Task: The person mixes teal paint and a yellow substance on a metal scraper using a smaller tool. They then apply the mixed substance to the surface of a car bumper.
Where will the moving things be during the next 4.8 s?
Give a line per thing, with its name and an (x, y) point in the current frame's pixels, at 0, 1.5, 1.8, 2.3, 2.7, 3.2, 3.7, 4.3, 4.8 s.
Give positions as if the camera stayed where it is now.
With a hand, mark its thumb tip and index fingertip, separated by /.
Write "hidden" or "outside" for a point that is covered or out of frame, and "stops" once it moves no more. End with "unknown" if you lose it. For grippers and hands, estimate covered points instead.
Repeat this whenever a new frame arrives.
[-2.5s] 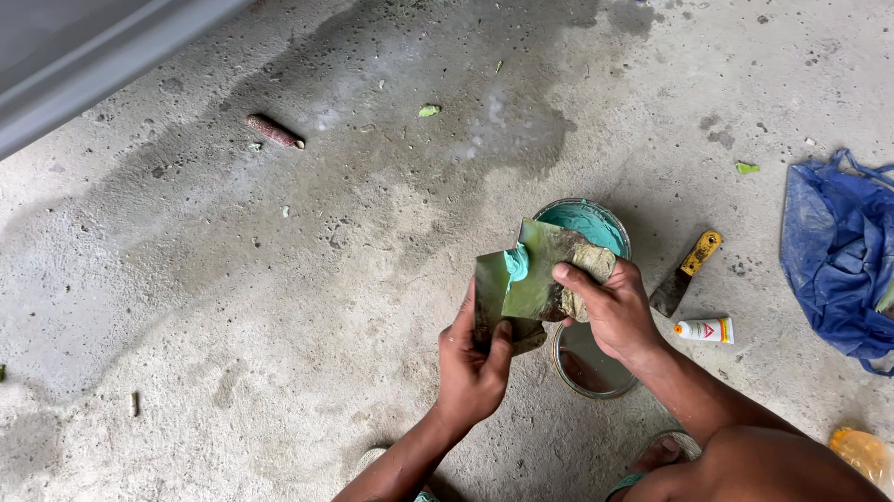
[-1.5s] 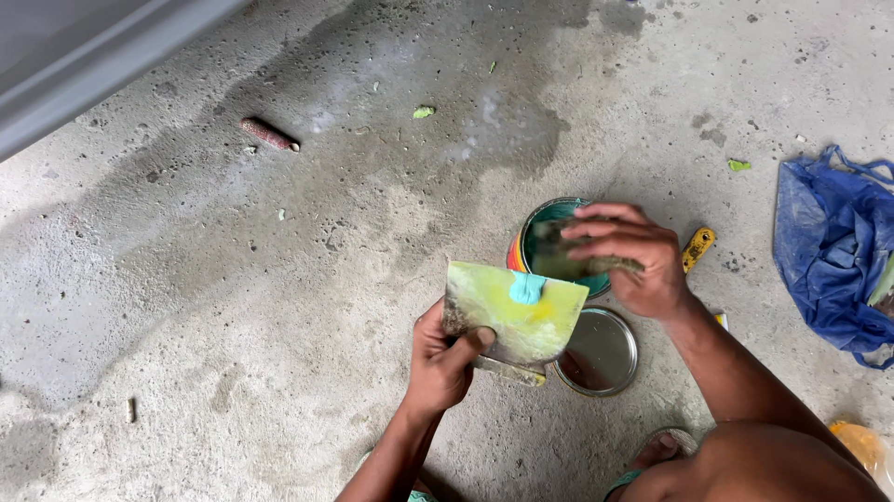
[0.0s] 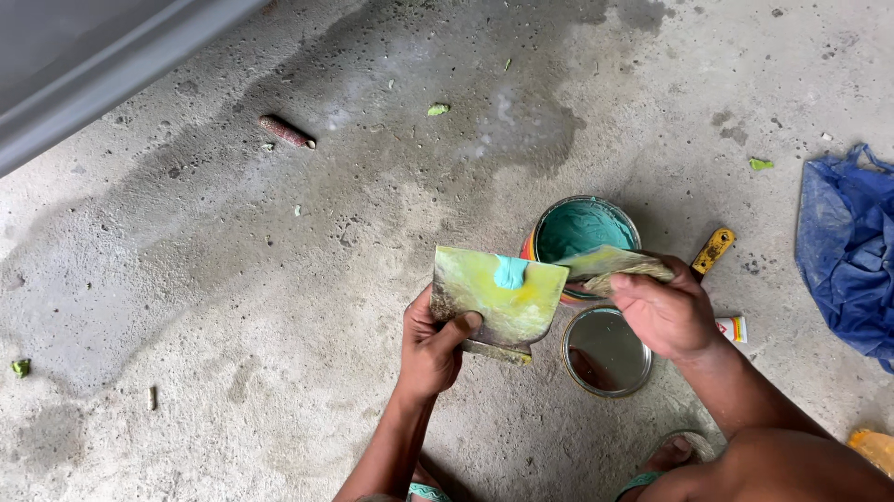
metal scraper with narrow handle strip: (496, 300) (491, 289) (541, 332) (548, 335) (503, 302) (502, 287) (493, 293) stops
metal scraper with cloth-wrapped handle: (609, 268) (630, 276) (609, 244) (514, 278) (469, 249) (458, 243) (454, 254) (463, 257) (461, 256)
small white hardener tube: (731, 329) (731, 329) (731, 329) (731, 329) (705, 323) (596, 268) (519, 276) stops
left hand: (482, 314)/(474, 292) (473, 306)/(477, 282) (515, 345)/(523, 312) (532, 352)/(531, 319) (492, 320)/(486, 291) (496, 309)/(491, 281) (494, 316)/(487, 280) (495, 323)/(490, 282) (503, 324)/(493, 279)
right hand: (622, 282)/(625, 271) (644, 265)/(617, 229) (622, 239)/(613, 218) (576, 329)/(556, 309) (720, 350)/(710, 318) (605, 307)/(586, 288) (557, 284)/(549, 282) (555, 280)/(557, 289) (551, 280)/(560, 293)

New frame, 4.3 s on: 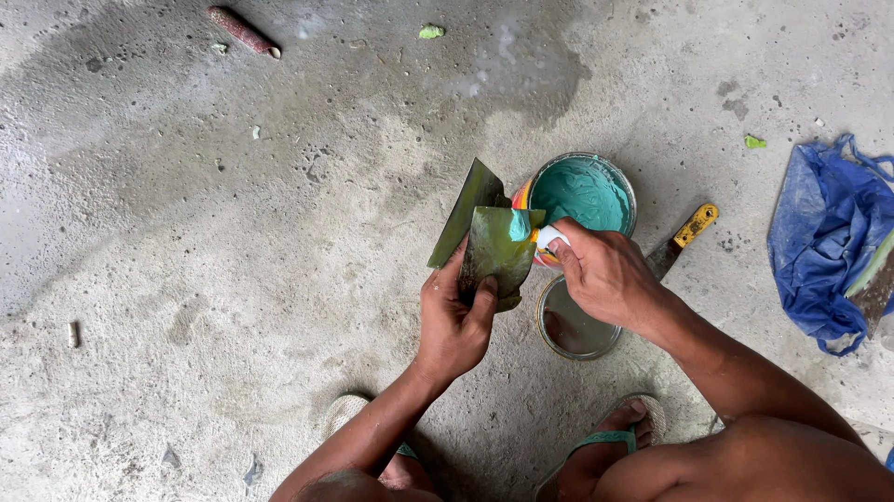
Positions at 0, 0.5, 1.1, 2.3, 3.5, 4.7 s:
metal scraper with narrow handle strip: (500, 251) (499, 250) (502, 244) (448, 240) (479, 253) (522, 288)
metal scraper with cloth-wrapped handle: (465, 205) (464, 204) (468, 207) (402, 192) (637, 214) (577, 252)
small white hardener tube: (550, 238) (549, 237) (547, 259) (709, 315) stops
round can lid with yellow rim: (578, 321) (578, 321) (578, 321) (604, 203) (631, 199) (631, 199)
left hand: (493, 283)/(494, 236) (503, 285)/(499, 234) (498, 282)/(487, 236) (445, 261)/(437, 246) (467, 274)/(460, 245) (522, 305)/(524, 251)
right hand: (559, 241)/(559, 251) (556, 240)/(563, 256) (563, 259)/(540, 253) (586, 250)/(580, 256) (648, 218)/(661, 206) (587, 253)/(590, 238)

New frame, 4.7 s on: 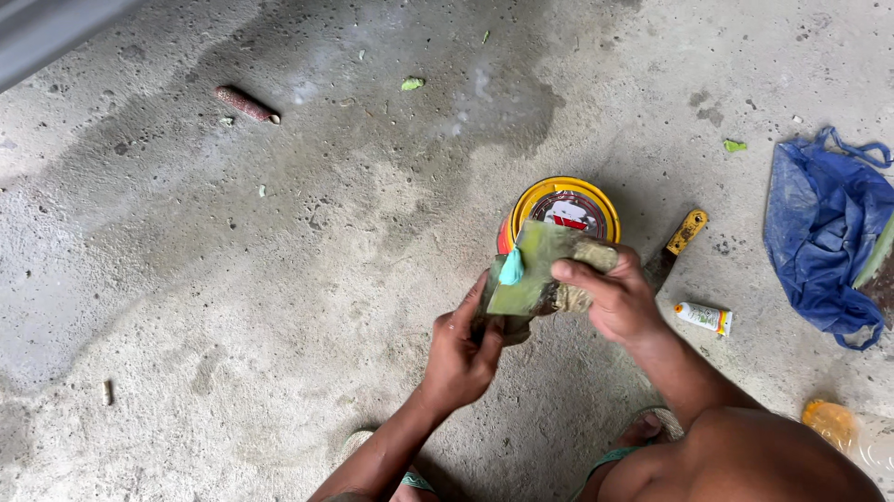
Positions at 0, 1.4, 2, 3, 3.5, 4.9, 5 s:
metal scraper with narrow handle strip: (496, 310) (489, 262) (483, 260) (477, 272) (515, 301) (497, 283) (489, 285)
metal scraper with cloth-wrapped handle: (548, 271) (545, 237) (543, 245) (528, 250) (572, 228) (582, 257) (564, 256)
left hand: (499, 325)/(493, 275) (504, 282)/(513, 265) (482, 285)/(482, 256) (474, 293)/(478, 268) (491, 329)/(487, 299) (493, 314)/(488, 290) (493, 312)/(490, 287)
right hand: (557, 270)/(557, 256) (566, 273)/(529, 247) (574, 277)/(537, 249) (560, 293)/(523, 269) (596, 231)/(569, 238) (614, 268)/(596, 267) (607, 285)/(564, 278)

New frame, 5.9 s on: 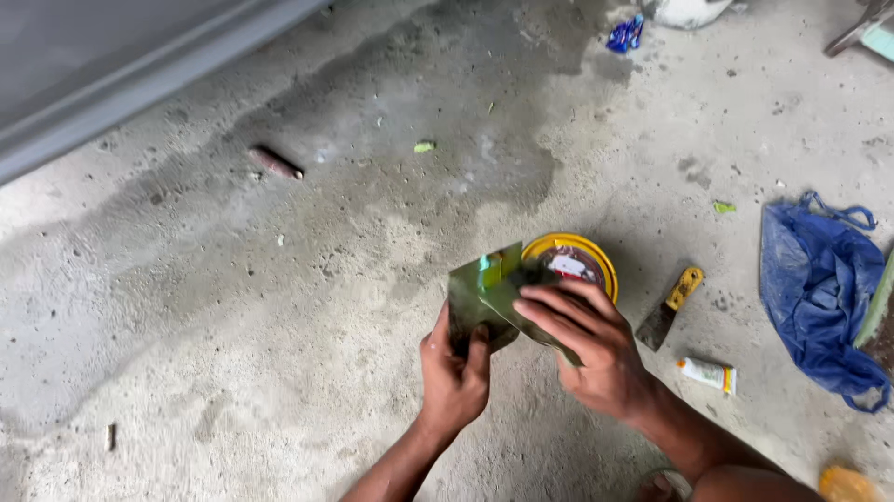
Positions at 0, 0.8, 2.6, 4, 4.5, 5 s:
metal scraper with narrow handle strip: (472, 293) (466, 298) (164, 313) hidden hidden outside
metal scraper with cloth-wrapped handle: (524, 304) (507, 298) (136, 242) hidden hidden outside
left hand: (486, 326)/(484, 287) (483, 324)/(480, 292) (155, 346)/(158, 319) unknown
right hand: (565, 326)/(518, 302) (545, 347)/(505, 298) (555, 224)/(559, 249) outside outside outside

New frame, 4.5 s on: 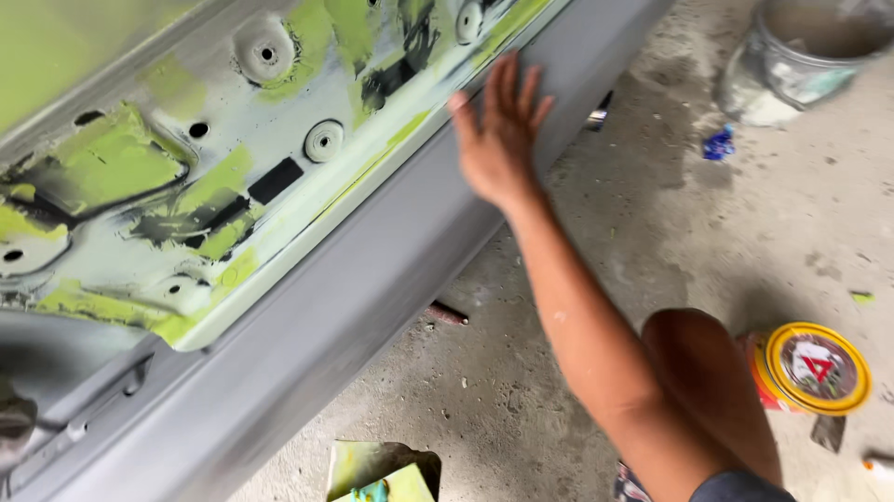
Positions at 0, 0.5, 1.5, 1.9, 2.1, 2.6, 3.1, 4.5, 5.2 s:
metal scraper with narrow handle strip: hidden (434, 487) (566, 429) (559, 473) outside (577, 458) (584, 474) (542, 448) (574, 466)
metal scraper with cloth-wrapped handle: hidden (439, 413) (603, 377) (718, 377) (623, 369) (733, 417) (662, 420) (728, 381) (706, 390)
right hand: (461, 95)/(504, 53) (505, 402)/(433, 373) (613, 377)/(623, 335) (743, 386)/(740, 313) (638, 372)/(640, 322) (768, 430)/(741, 388) (716, 440)/(683, 464) (751, 390)/(720, 367) (741, 376)/(694, 389)

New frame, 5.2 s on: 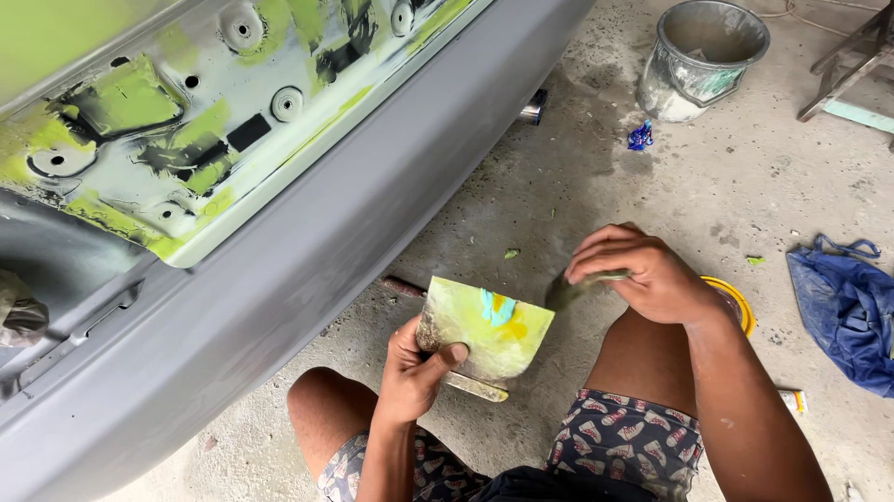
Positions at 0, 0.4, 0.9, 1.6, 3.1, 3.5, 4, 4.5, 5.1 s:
metal scraper with narrow handle strip: (481, 333) (462, 313) (500, 348) (476, 315) (452, 314) (443, 314) (438, 315) (487, 347) (475, 328)
metal scraper with cloth-wrapped handle: (580, 283) (547, 295) (559, 293) (591, 253) (481, 301) (489, 299) (472, 297) (521, 277) (531, 303)
left hand: (466, 348)/(467, 322) (471, 334)/(469, 314) (499, 360)/(501, 303) (463, 352)/(460, 334) (454, 341)/(434, 293) (445, 337)/(424, 298) (451, 339)/(427, 293) (474, 366)/(471, 334) (489, 360)/(463, 300)
right hand: (605, 273)/(568, 280) (557, 301)/(560, 287) (577, 308)/(587, 296) (601, 270)/(597, 238) (488, 329)/(467, 301) (488, 328)/(464, 297) (492, 335)/(460, 299) (555, 295)/(520, 290) (540, 293)/(555, 294)

